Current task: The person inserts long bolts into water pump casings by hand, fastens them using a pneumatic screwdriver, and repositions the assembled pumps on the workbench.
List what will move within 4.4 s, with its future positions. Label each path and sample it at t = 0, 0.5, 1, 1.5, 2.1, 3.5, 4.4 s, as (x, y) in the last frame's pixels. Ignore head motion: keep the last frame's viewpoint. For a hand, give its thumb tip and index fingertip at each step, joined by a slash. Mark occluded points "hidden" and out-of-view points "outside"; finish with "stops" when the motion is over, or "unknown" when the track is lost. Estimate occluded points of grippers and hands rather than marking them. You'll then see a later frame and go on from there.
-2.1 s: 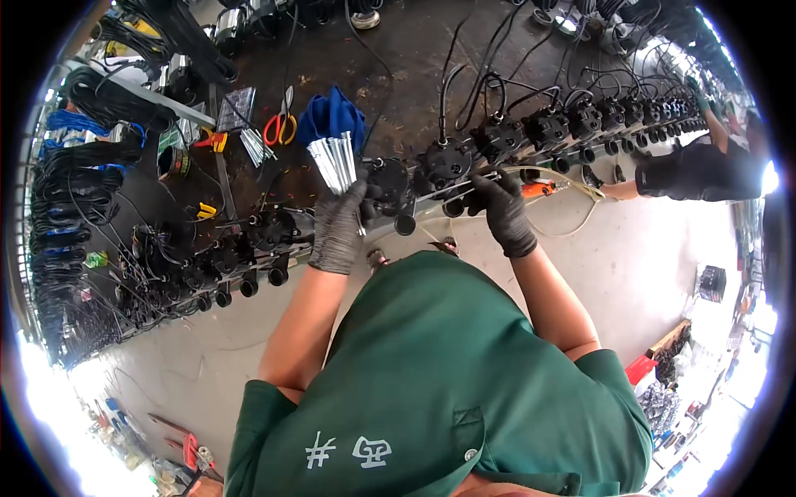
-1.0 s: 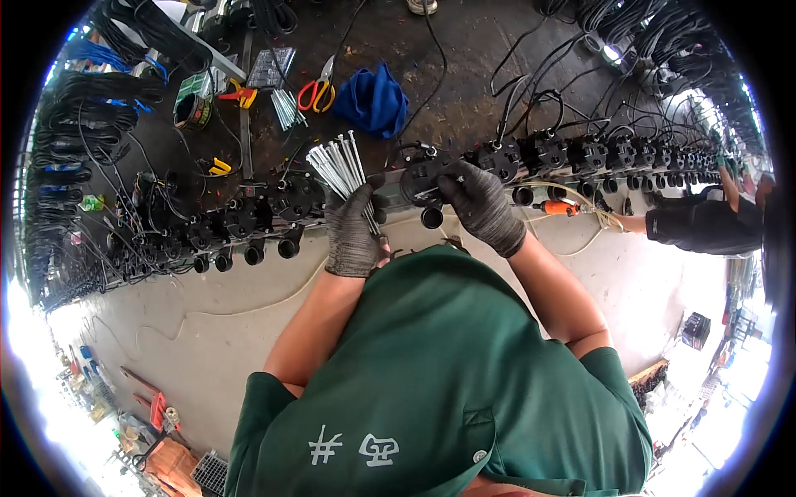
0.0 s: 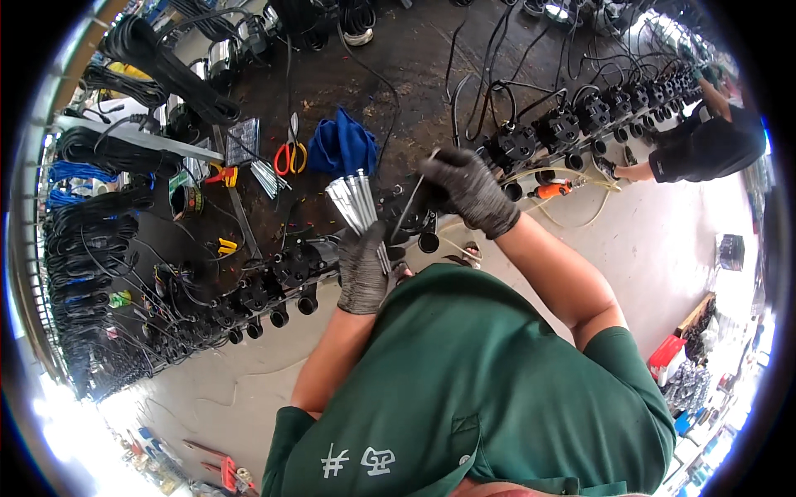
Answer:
bunch of long silver bolts: (357, 209) (347, 202) (407, 183) (381, 188) (386, 198) (395, 197) (364, 208)
long silver bolt: (413, 196) (417, 165) hidden hidden hidden hidden hidden
left hand: (384, 226)/(387, 221) (370, 223)/(372, 216) (426, 209)/(428, 198) (404, 205)/(406, 199) (409, 217)/(405, 203) (413, 219)/(418, 215) (384, 224)/(388, 216)
right hand: (422, 170)/(419, 170) (419, 169)/(421, 158) (426, 181)/(424, 181) (527, 173)/(522, 172) (514, 167)/(509, 164) (461, 204)/(455, 184) (457, 143)/(460, 136)

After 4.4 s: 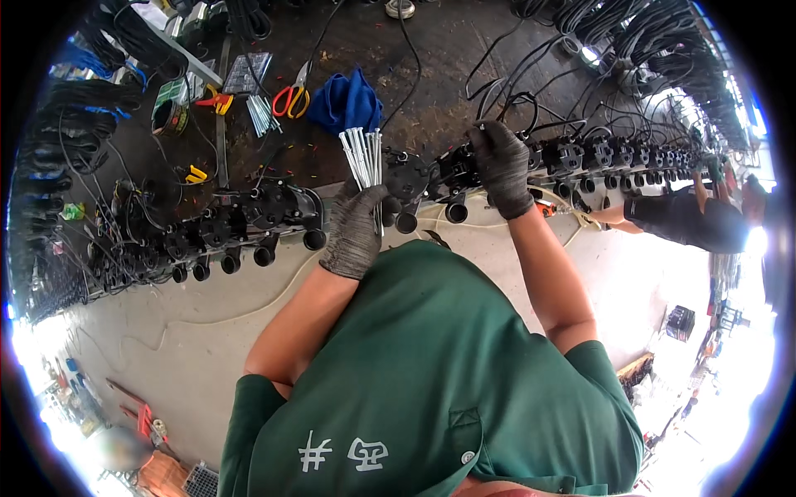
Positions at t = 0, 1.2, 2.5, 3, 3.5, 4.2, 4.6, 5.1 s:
bunch of long silver bolts: (366, 164) (401, 159) (471, 159) (466, 154) (479, 106) (483, 160) (490, 164) (452, 156)
long silver bolt: hidden hidden (493, 154) (550, 161) (529, 164) hidden hidden hidden
long silver bolt: hidden hidden hidden hidden hidden hidden (506, 168) (541, 126)
left hand: (381, 185)/(387, 180) (419, 188)/(422, 191) (488, 188)/(485, 183) (485, 179)/(482, 173) (494, 130)/(492, 126) (489, 190)/(491, 180) (498, 192)/(502, 187) (468, 181)/(467, 168)
right hand: (473, 133)/(477, 127) (526, 140)/(525, 136) (506, 157)/(498, 148) (560, 156)/(557, 154) (533, 164)/(533, 158) (525, 180)/(519, 159) (509, 173)/(500, 146) (548, 122)/(558, 99)

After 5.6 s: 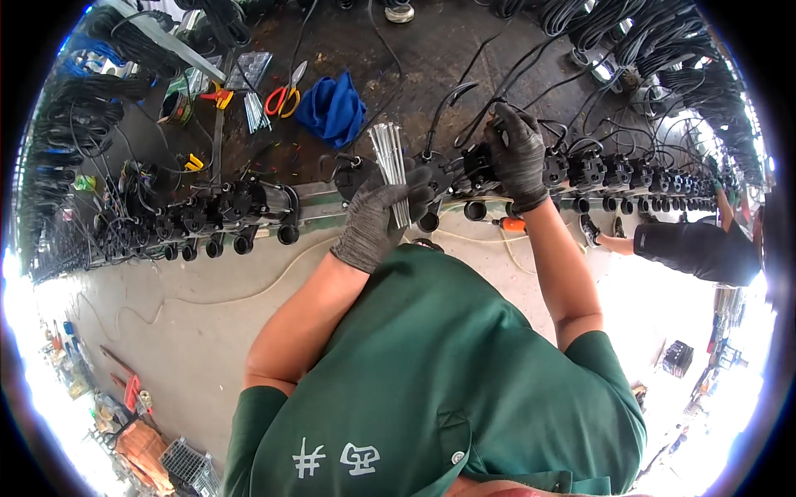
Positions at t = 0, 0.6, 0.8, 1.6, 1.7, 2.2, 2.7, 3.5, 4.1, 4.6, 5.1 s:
bunch of long silver bolts: (391, 164) (403, 164) (424, 165) (437, 159) (441, 164) (440, 162) (478, 163) (457, 166) (466, 171) (477, 177) (453, 164)
long silver bolt: hidden hidden hidden hidden hidden hidden hidden (550, 174) (505, 178) hidden hidden
long silver bolt: hidden hidden hidden hidden hidden hidden hidden hidden hidden (494, 191) (554, 154)
left hand: (401, 190)/(410, 165) (412, 198)/(421, 168) (434, 204)/(445, 179) (446, 195)/(448, 181) (448, 197)/(448, 179) (448, 190)/(445, 171) (484, 192)/(487, 178) (466, 194)/(470, 172) (476, 201)/(475, 171) (484, 202)/(490, 192) (458, 194)/(463, 178)
right hand: (492, 129)/(497, 107) (481, 146)/(481, 126) (453, 163)/(448, 145) (554, 152)/(558, 143) (540, 152)/(544, 143) (513, 149)/(517, 138) (516, 165)/(509, 152) (558, 172)/(559, 169) (510, 184)/(514, 167) (524, 165)/(514, 162) (560, 150)/(562, 143)

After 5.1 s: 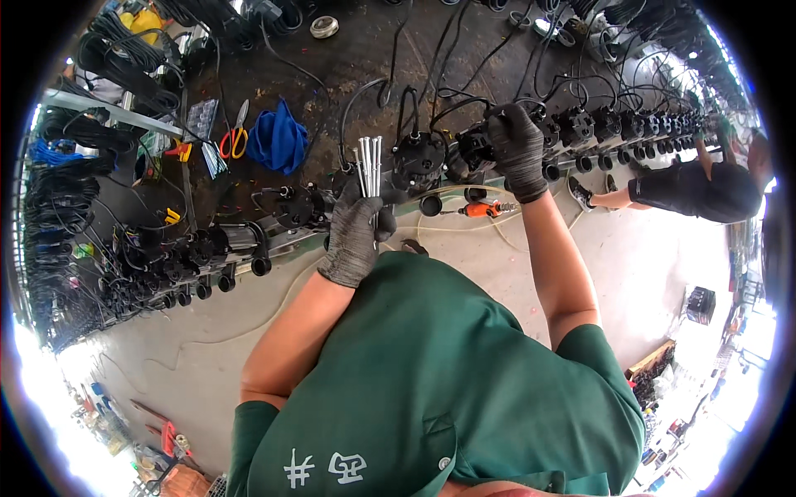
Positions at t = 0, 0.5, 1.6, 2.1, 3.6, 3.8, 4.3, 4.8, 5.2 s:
bunch of long silver bolts: (369, 170) (388, 171) (374, 165) (372, 163) (440, 175) (432, 184) (367, 172) (350, 167) (353, 163)
left hand: (380, 199)/(385, 181) (390, 195)/(397, 183) (381, 193)/(388, 184) (378, 196)/(382, 174) (435, 203)/(443, 208) (428, 208)/(436, 208) (378, 201)/(383, 197) (363, 192)/(365, 187) (365, 190)/(369, 183)
right hand: (493, 121)/(493, 113) (475, 135)/(477, 122) (507, 157)/(508, 151) (486, 173)/(489, 168) (441, 198)/(429, 182) (454, 180)/(444, 184) (519, 143)/(518, 139) (520, 104)/(511, 99) (504, 119)/(502, 115)

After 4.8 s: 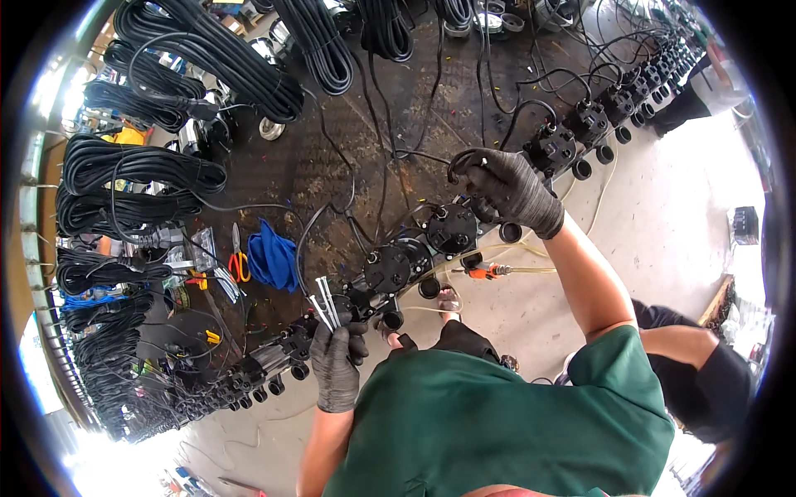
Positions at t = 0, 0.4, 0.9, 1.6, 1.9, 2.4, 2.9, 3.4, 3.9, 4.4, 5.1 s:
bunch of long silver bolts: (326, 306) (326, 304) (354, 298) (388, 295) (351, 299) (340, 307) (328, 318) (333, 314) (385, 311) hidden hidden
long silver bolt: hidden hidden hidden hidden hidden hidden hidden hidden hidden (443, 299) (540, 148)
left hand: (344, 328)/(348, 317) (343, 328)/(349, 314) (371, 328)/(372, 302) (397, 321)/(411, 309) (359, 322)/(375, 307) (349, 327)/(360, 310) (340, 336)/(350, 317) (344, 333)/(353, 315) (388, 335)/(398, 325) (429, 323)/(444, 304) (330, 313)/(305, 293)
right hand: (470, 176)/(461, 169) (463, 194)/(460, 186) (471, 215)/(470, 194) (453, 258)/(450, 254) (519, 171)/(520, 166) (500, 162)/(503, 158) (506, 167)/(512, 161) (520, 187)/(520, 178) (456, 285)/(455, 256) (448, 304)/(435, 292) (544, 145)/(542, 142)

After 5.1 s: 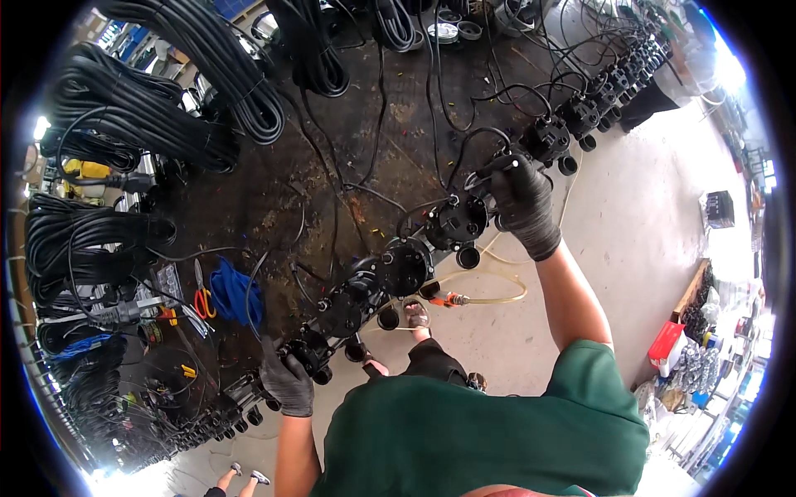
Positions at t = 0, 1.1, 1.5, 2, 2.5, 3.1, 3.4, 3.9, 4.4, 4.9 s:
orange pneumatic screwdriver: (445, 299) (445, 299) (455, 281) (509, 328) (357, 414) (273, 389) (265, 388) (262, 388) (234, 424) (201, 362)
black water pump: (272, 376) (272, 376) (272, 376) (272, 376) (294, 340) (305, 327) (308, 322) (314, 312) (304, 329) (309, 315)
left hand: (291, 355)/(265, 337) (289, 350)/(261, 334) (296, 389)/(279, 379) (338, 376)/(338, 366) (341, 342)/(341, 334) (350, 331)/(350, 323) (351, 332)/(351, 324) (353, 332)/(353, 325) (308, 364)/(306, 358) (296, 326)/(294, 315)
right hand: (496, 173)/(494, 170) (455, 337)/(454, 328) (435, 291)/(437, 279) (473, 340)/(486, 308) (312, 437)/(292, 402) (244, 419)/(232, 396) (235, 423)/(230, 393) (235, 420)/(226, 393) (216, 451)/(190, 416) (191, 406)/(175, 381)

